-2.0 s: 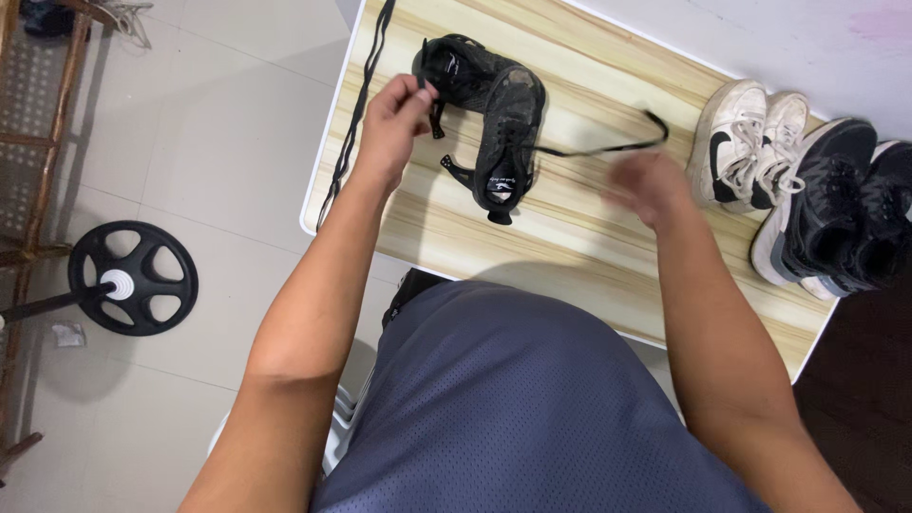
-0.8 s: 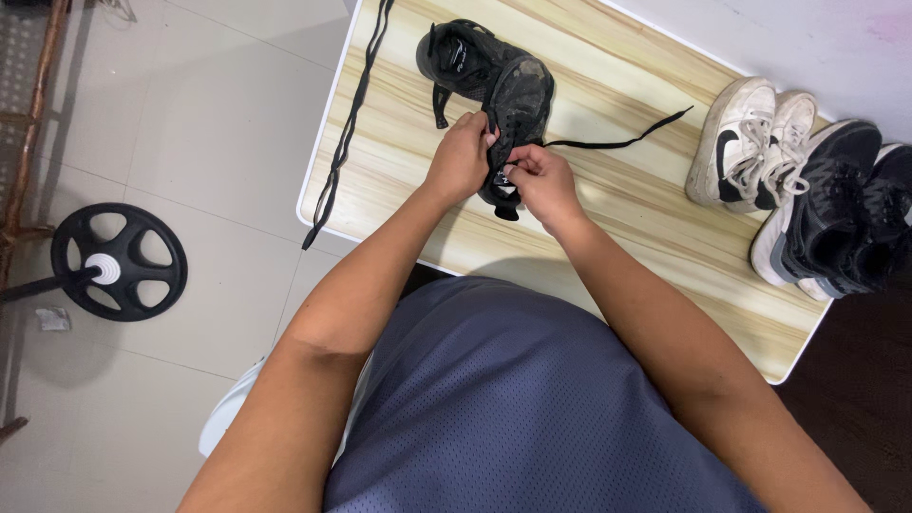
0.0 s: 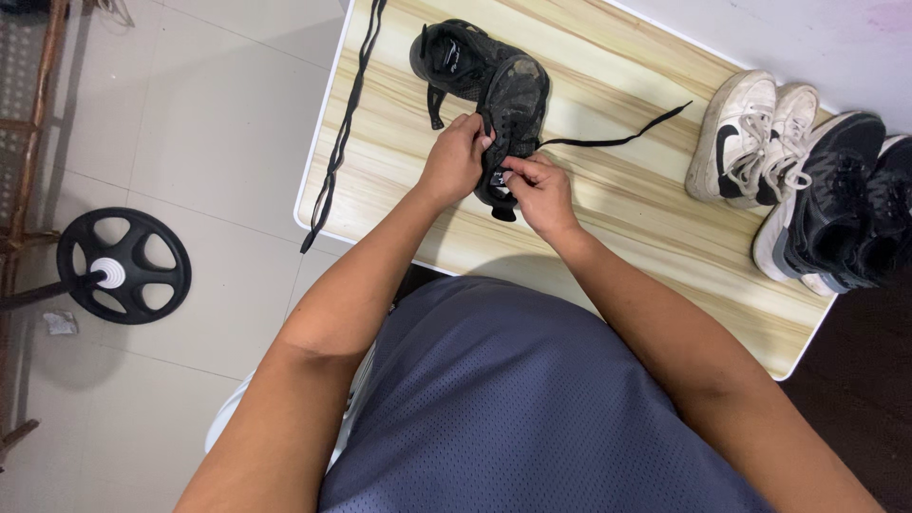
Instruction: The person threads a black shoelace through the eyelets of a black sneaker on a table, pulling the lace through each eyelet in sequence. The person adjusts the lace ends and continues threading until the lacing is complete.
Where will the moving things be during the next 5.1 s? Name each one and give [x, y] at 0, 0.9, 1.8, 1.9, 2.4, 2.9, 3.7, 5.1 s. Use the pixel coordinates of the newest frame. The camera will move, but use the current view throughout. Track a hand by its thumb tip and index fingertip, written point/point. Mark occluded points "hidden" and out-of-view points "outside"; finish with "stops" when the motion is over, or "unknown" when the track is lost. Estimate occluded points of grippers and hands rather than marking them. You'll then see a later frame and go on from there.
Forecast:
black shoelace: [550, 141] [547, 140] [551, 140] [538, 141] [605, 148] [565, 180] [563, 173] [557, 144]
left hand: [485, 138]/[481, 137] [484, 138]/[482, 137] [476, 124]/[477, 121] [474, 115]/[475, 112] [551, 76]/[550, 56] [635, 326]/[647, 315] [571, 297]/[591, 286] [516, 188]/[528, 158]
right hand: [507, 175]/[504, 163] [503, 161]/[501, 157] [538, 151]/[546, 136] [535, 153]/[542, 146] [524, 153]/[535, 139] [508, 192]/[509, 182] [515, 193]/[514, 183] [673, 162]/[652, 184]

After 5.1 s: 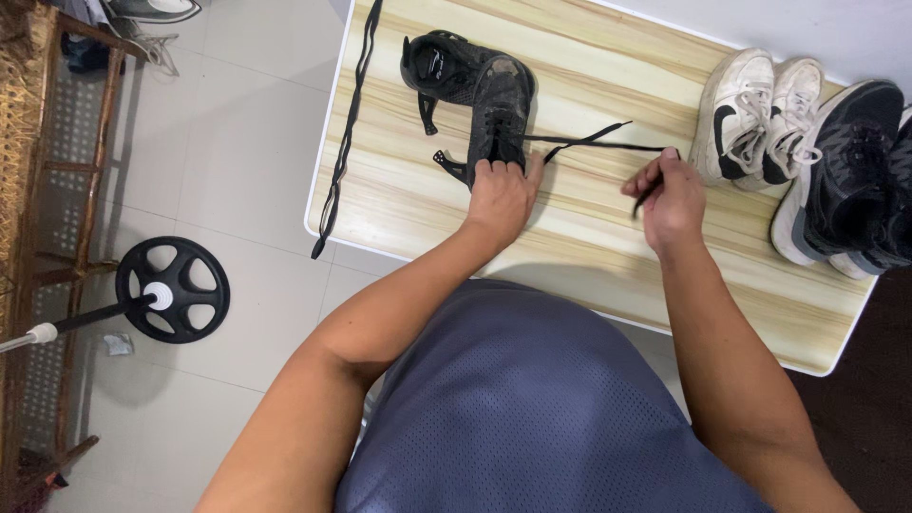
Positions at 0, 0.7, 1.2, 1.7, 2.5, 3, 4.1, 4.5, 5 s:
black shoelace: [556, 140] [561, 142] [550, 132] [546, 170] [529, 140] [540, 184] [464, 134] stops
left hand: [517, 186]/[527, 156] [509, 188]/[517, 179] [602, 180]/[643, 110] [508, 172]/[519, 159] [473, 155]/[475, 147] [340, 84]/[346, 81] [172, 90]/[187, 90] [178, 89]/[194, 88] [186, 84]/[200, 82]
right hand: [675, 147]/[656, 171] [645, 164]/[631, 179] [535, 236]/[528, 214] [491, 236]/[479, 230] [543, 50]/[525, 70] [529, 168]/[537, 155] [544, 201]/[549, 198] [559, 176]/[566, 177] [557, 178]/[564, 180]

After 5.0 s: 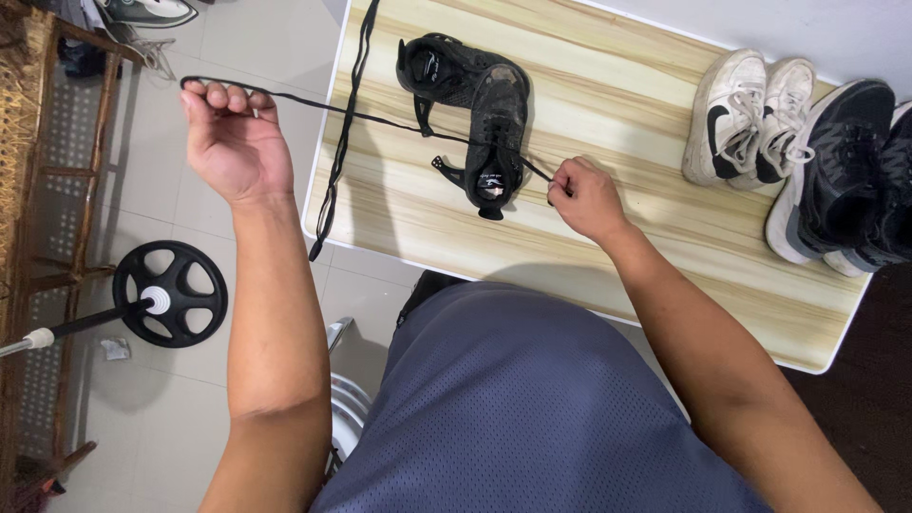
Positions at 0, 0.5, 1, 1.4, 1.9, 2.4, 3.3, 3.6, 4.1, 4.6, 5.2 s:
black shoelace: [463, 140] [553, 148] [545, 137] [544, 136] [547, 137] [547, 139] [569, 174] [531, 138] [531, 193] [542, 137] [535, 136]
left hand: [182, 91]/[197, 89] [450, 123]/[444, 114] [481, 146]/[479, 141] [482, 143]/[478, 137] [490, 158]/[482, 146] [472, 165]/[475, 150] [472, 150]/[466, 135] [469, 152]/[462, 129] [466, 154]/[457, 130] [480, 154]/[472, 135] [474, 156]/[470, 137]
right hand: [556, 183]/[563, 185] [492, 168]/[504, 167] [497, 173]/[501, 166] [496, 173]/[500, 165] [501, 172]/[500, 160] [497, 169]/[499, 156] [503, 155]/[502, 156] [518, 174]/[523, 179] [648, 277]/[649, 271] [497, 175]/[511, 167] [495, 199]/[507, 197]

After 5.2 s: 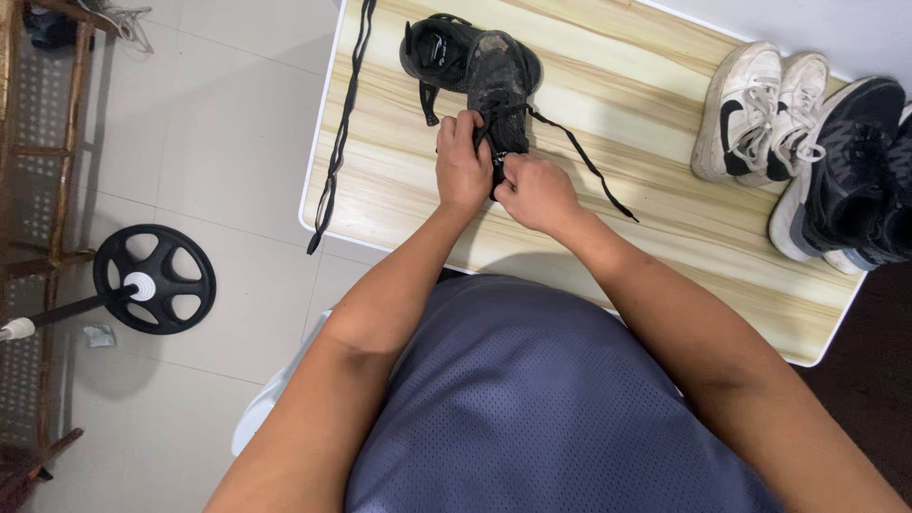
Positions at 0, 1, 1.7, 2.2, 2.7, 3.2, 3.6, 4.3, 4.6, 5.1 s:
black shoelace: [544, 121] [550, 126] [554, 127] [550, 125] [548, 123] [543, 131] [531, 126] [555, 126] [561, 124] [563, 128]
left hand: [481, 141]/[478, 122] [489, 135]/[484, 137] [489, 128]/[488, 114] [491, 128]/[470, 89] [486, 124]/[475, 95] [477, 153]/[468, 136] [472, 149]/[463, 135] [456, 138]/[449, 128] [469, 145]/[467, 111] [492, 104]/[497, 100]
right hand: [502, 185]/[514, 184] [498, 166]/[511, 160] [505, 161]/[511, 152] [512, 166]/[513, 153] [509, 179]/[508, 166] [502, 195]/[506, 188] [527, 139]/[531, 106] [715, 155]/[713, 163] [744, 165]/[749, 153] [666, 140]/[673, 137]

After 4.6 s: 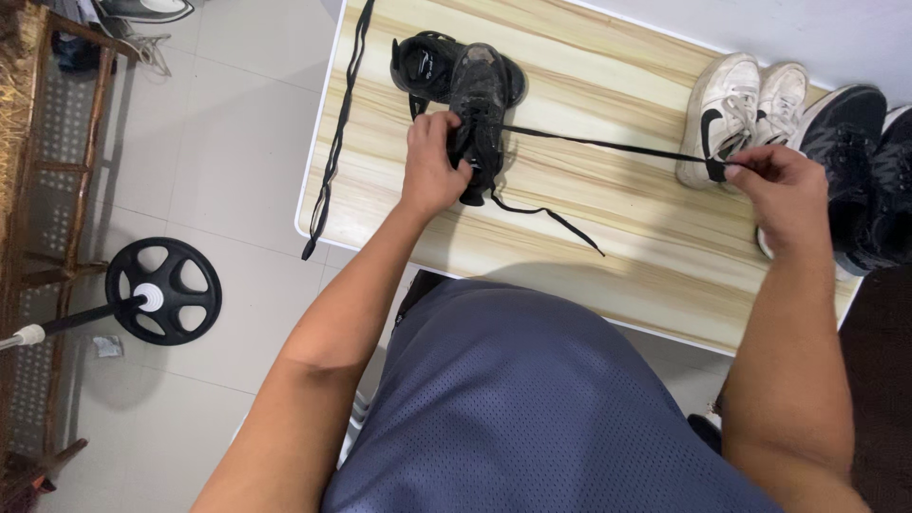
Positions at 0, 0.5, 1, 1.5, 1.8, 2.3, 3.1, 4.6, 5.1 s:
black shoelace: [549, 135] [548, 138] [536, 116] [517, 110] [513, 114] [496, 135] [496, 135] [465, 188] [457, 185]
left hand: [459, 157]/[455, 124] [480, 117]/[485, 113] [471, 157]/[474, 137] [480, 157]/[478, 143] [471, 165]/[483, 147] [482, 156]/[479, 141] [482, 154]/[480, 142] [427, 264]/[426, 243] [339, 284]/[338, 278]
right hand: [728, 171]/[733, 160] [649, 148]/[655, 145] [613, 92]/[619, 74] [534, 129]/[532, 118] [518, 130]/[517, 122] [499, 135]/[498, 127] [500, 140]/[503, 137] [508, 151]/[518, 159] [501, 151]/[513, 153]

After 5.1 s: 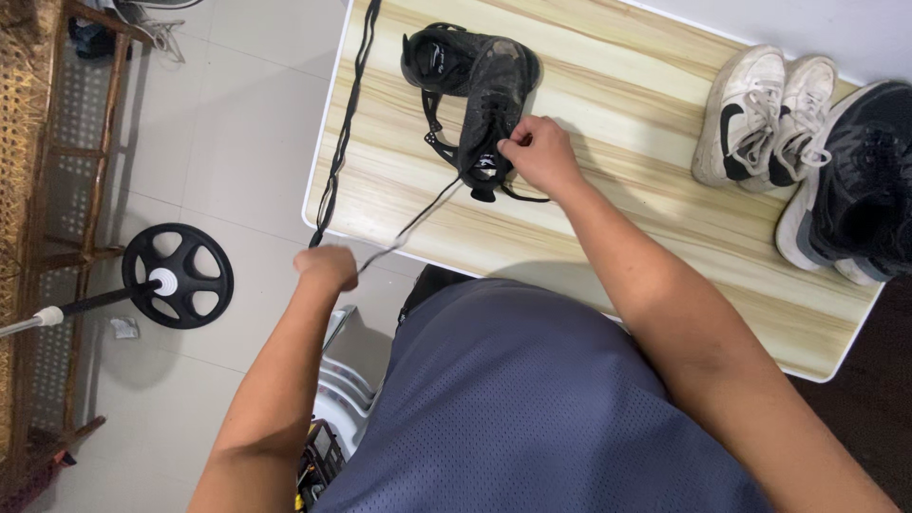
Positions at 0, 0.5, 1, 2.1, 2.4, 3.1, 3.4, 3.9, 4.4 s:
black shoelace: [462, 177] [498, 135] [491, 130] [495, 128] [498, 129] [489, 132] [497, 129] [498, 130] [502, 136]
left hand: [343, 273]/[342, 267] [481, 155]/[482, 143] [477, 162]/[484, 151] [481, 151]/[483, 147] [486, 169]/[486, 162] [479, 156]/[468, 136] [477, 142]/[467, 129] [491, 161]/[491, 151] [497, 178]/[489, 172]
right hand: [506, 142]/[518, 145] [503, 125]/[508, 121] [505, 129]/[510, 124] [500, 127]/[508, 121] [506, 127]/[509, 120] [500, 148]/[513, 145] [518, 137]/[523, 125] [508, 139]/[521, 135] [518, 142]/[531, 139]

